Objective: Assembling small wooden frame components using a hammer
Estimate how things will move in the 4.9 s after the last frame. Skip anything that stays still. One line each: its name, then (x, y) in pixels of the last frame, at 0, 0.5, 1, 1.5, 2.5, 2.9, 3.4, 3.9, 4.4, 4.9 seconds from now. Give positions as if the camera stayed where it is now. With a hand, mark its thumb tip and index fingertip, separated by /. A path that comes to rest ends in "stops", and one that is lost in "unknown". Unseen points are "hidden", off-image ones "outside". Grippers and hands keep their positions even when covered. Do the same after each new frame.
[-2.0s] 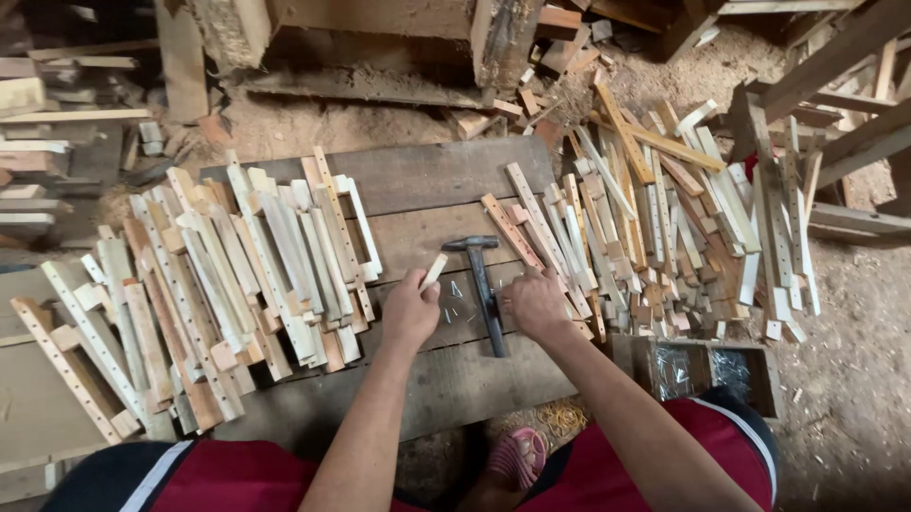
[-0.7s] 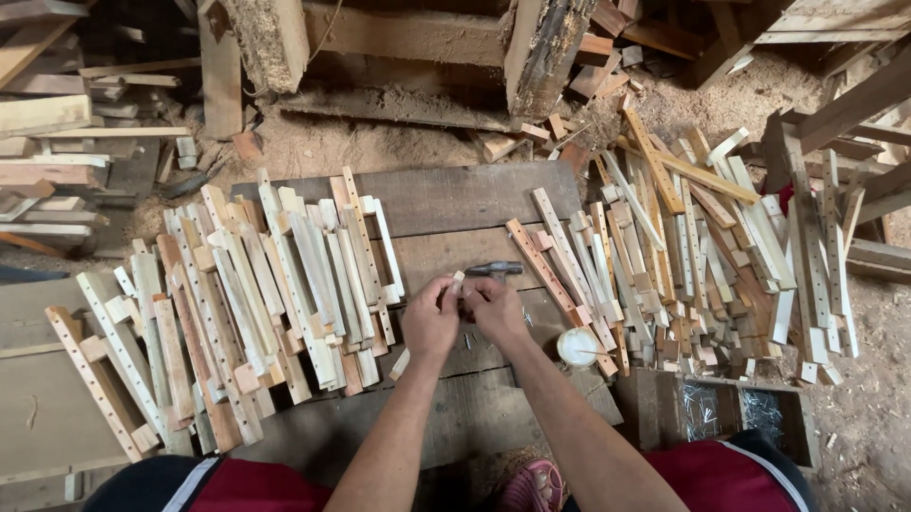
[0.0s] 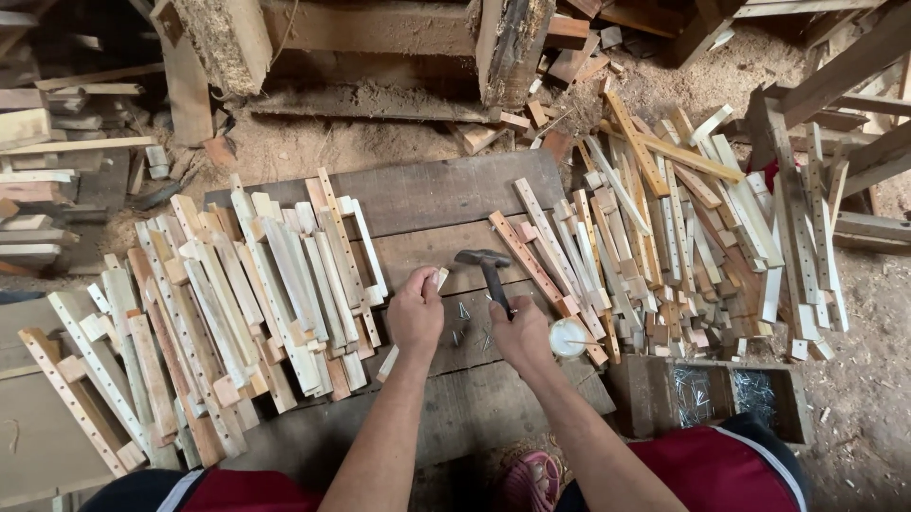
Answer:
hammer with dark handle: (498, 294) (471, 298) (468, 299) (472, 300) (492, 288) (489, 284) (489, 284) (489, 284) (497, 285) (476, 313)
small steel nail: hidden hidden hidden hidden hidden hidden (462, 296) (430, 291) (431, 288) hidden
left hand: (433, 277)/(439, 273) (437, 281)/(443, 272) (435, 283)/(439, 277) (430, 280)/(429, 271) (441, 285)/(441, 275) (434, 292)/(428, 277) (457, 294)/(453, 288) (438, 285)/(442, 283) stops
right hand: (486, 306)/(502, 310) (479, 318)/(472, 327) (479, 319)/(473, 334) (479, 321)/(474, 335) (500, 312)/(513, 299) (474, 323)/(474, 322) (471, 287)/(471, 286) (476, 293)/(477, 287) (488, 303)/(505, 302) (488, 330)/(486, 344)

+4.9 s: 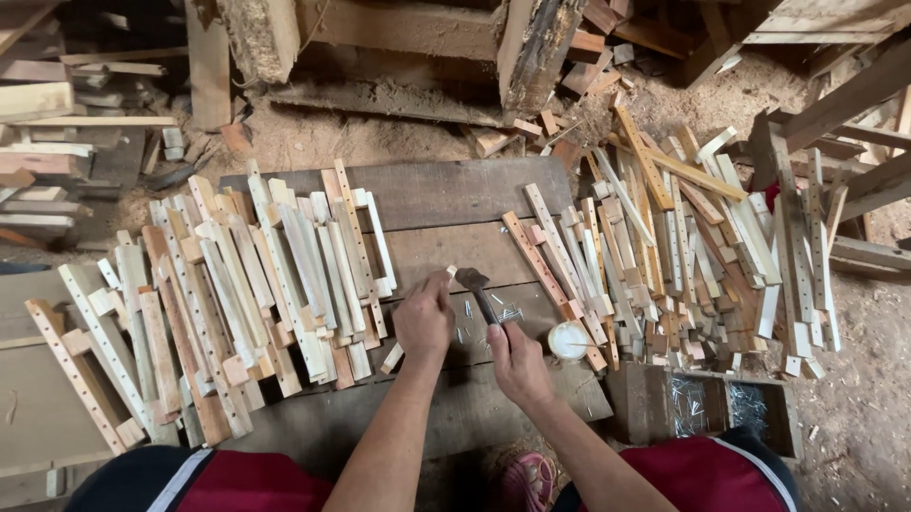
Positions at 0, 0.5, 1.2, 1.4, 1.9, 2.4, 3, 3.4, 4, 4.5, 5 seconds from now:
hammer with dark handle: (487, 309) (485, 306) (480, 298) (486, 310) (494, 288) (504, 296) stops
short wooden strip with end blocks: (417, 320) (417, 322) (417, 322) (418, 318) (418, 322) (437, 282) (408, 309) (418, 313) stops
left hand: (447, 283)/(450, 282) (445, 285)/(447, 278) (439, 289)/(437, 272) (440, 286)/(438, 273) (440, 287)/(434, 275) (413, 262)/(392, 247) (447, 292)/(446, 277) (445, 287)/(440, 276) (456, 285)/(454, 280) (451, 282)/(450, 274) (457, 280)/(458, 277)
right hand: (494, 328)/(491, 342) (488, 323)/(490, 344) (483, 315)/(492, 330) (489, 327)/(492, 337) (491, 308)/(500, 323) (463, 319)/(473, 303) (486, 344)/(488, 338) (483, 332)/(488, 335) (459, 267)/(462, 272) (474, 265)/(475, 267) (454, 287)/(458, 267)

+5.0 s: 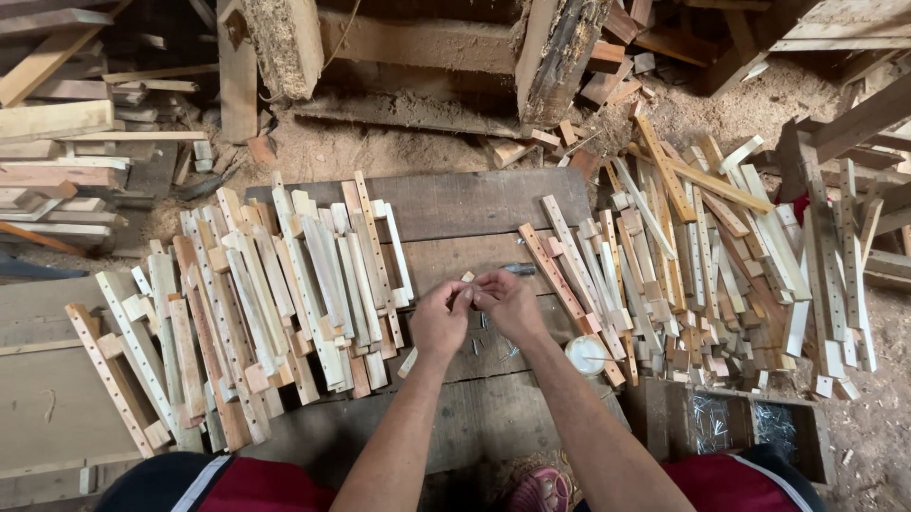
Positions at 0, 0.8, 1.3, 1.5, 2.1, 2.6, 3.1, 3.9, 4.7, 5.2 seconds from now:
hammer with dark handle: (518, 273) (518, 292) (492, 302) (491, 303) (498, 304) (500, 289) (518, 297) (518, 297) (521, 299) (496, 314)
small steel nail: hidden hidden hidden hidden hidden hidden hidden (478, 296) (458, 289) hidden
left hand: (472, 291)/(474, 288) (466, 281)/(470, 279) (466, 284)/(467, 278) (465, 287)/(466, 281) (457, 283)/(455, 280) (457, 290)/(456, 280) (457, 298)/(455, 285) (479, 305)/(475, 300) (458, 292)/(463, 285) (463, 289)/(465, 286)
right hand: (470, 298)/(474, 277) (510, 313)/(518, 308) (500, 324)/(493, 326) (496, 323)/(495, 335) (507, 321)/(497, 326) (501, 310)/(509, 329) (502, 331)/(504, 323) (489, 289)/(487, 289) (511, 325)/(531, 329) (507, 332)/(498, 340)

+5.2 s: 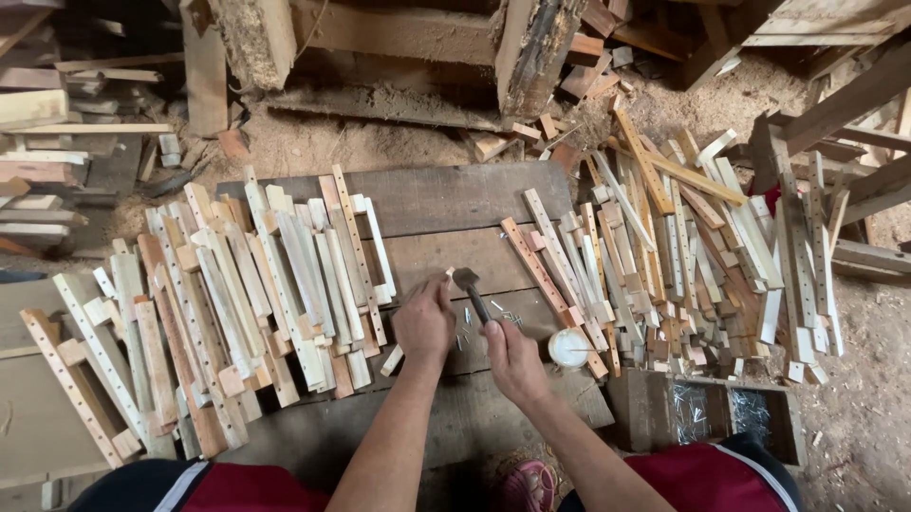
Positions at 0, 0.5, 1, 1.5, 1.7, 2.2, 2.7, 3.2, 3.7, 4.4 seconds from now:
hammer with dark handle: (480, 307) (477, 302) (485, 307) (469, 299) (485, 293) (509, 330) stops
short wooden strip with end blocks: (417, 321) (417, 323) (416, 322) (416, 325) (414, 324) (462, 329) (489, 343) (499, 351) (504, 356) (478, 323)
thin glue applicator stick: (587, 351) (587, 351) (587, 351) (587, 351) (587, 351) (587, 351) (593, 349) (584, 333) (559, 312) (505, 397)
left hand: (446, 284)/(449, 281) (446, 284)/(446, 278) (440, 289)/(437, 273) (441, 288)/(436, 274) (445, 288)/(435, 279) (474, 295)/(475, 295) (504, 311)/(505, 310) (505, 320)/(514, 320) (511, 323)/(524, 324) (474, 291)/(488, 289)
right hand: (491, 326)/(482, 334) (486, 317)/(479, 338) (493, 328)/(479, 341) (472, 314)/(474, 335) (484, 315)/(489, 331) (574, 326)/(578, 317) (596, 350)/(597, 353) (602, 340)/(597, 353) (566, 326)/(567, 324) (524, 402)/(520, 403)

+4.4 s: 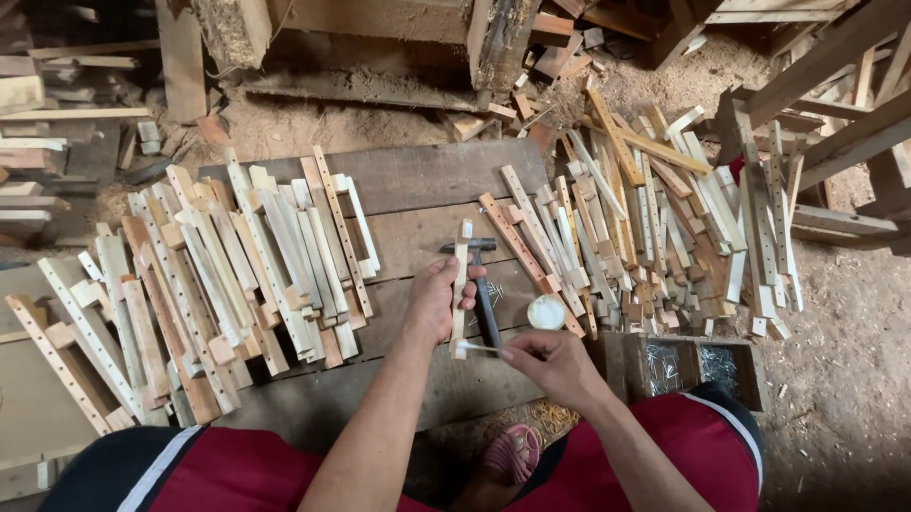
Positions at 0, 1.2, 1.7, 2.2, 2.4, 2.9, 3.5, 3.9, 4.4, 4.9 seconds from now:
short wooden strip with end blocks: (460, 290) (456, 280) (456, 279) (536, 259) (537, 262) (495, 260) (467, 277) (494, 277) (523, 248) (486, 264)
long pale wooden strip with holes: (598, 174) (598, 174) (598, 174) (606, 181) (611, 191) (532, 191) (462, 248) (488, 261) (467, 260) (461, 269)
thin glue applicator stick: (484, 348) (563, 324) (563, 324) hidden hidden hidden hidden hidden hidden hidden
left hand: (455, 260)/(468, 258) (452, 246)/(458, 246) (451, 243)/(459, 247) (535, 223)/(541, 225) (541, 226)/(532, 223) (494, 209)/(506, 225) (448, 236)/(478, 241) (475, 250)/(505, 252) (463, 257)/(456, 237) (455, 260)/(452, 248)
right hand: (503, 356)/(500, 358) (563, 252)/(564, 249) (526, 201)/(545, 217) (604, 211)/(617, 210) (617, 207)/(615, 224) (564, 265)/(566, 293) (514, 293)/(529, 331) (500, 268)/(485, 307) (538, 261)/(533, 253) (494, 277)/(484, 268)

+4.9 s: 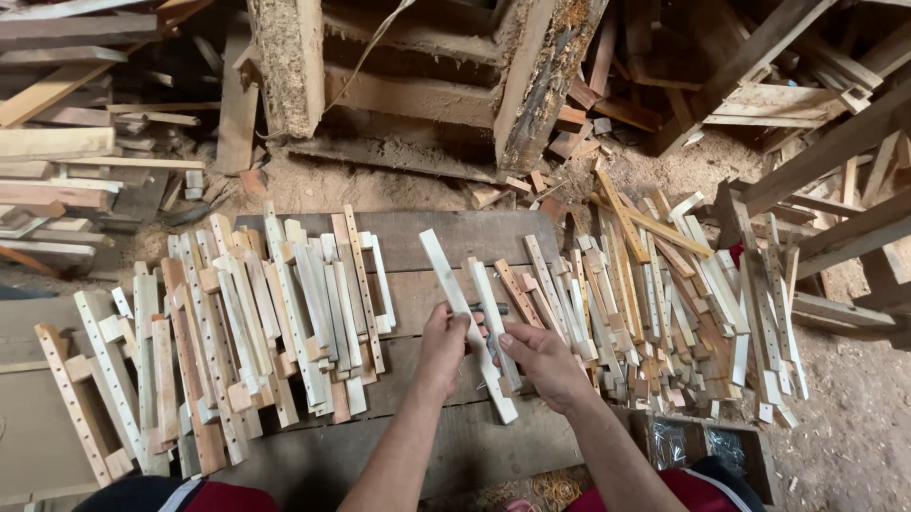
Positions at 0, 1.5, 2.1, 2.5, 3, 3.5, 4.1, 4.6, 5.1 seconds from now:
short wooden strip with end blocks: (494, 323) (458, 298) (455, 297) (451, 300) (462, 302) stops
long pale wooden strip with holes: (468, 326) (448, 306) (446, 308) (441, 309) (444, 307) (445, 308) (450, 315) stops
left hand: (464, 316)/(462, 304) (456, 282)/(438, 289) (453, 279)/(437, 292) (448, 282)/(429, 301) (462, 284)/(430, 304) (463, 286)/(437, 304) (449, 286)/(429, 311) (463, 286)/(438, 303) (462, 283)/(438, 301)
right hand: (502, 336)/(492, 326) (507, 360)/(507, 343) (504, 355)/(504, 341) (511, 352)/(511, 336) (511, 352)/(513, 336) (512, 348)/(513, 334) (545, 336)/(528, 325) (517, 351)/(514, 345) (514, 350)/(512, 343)

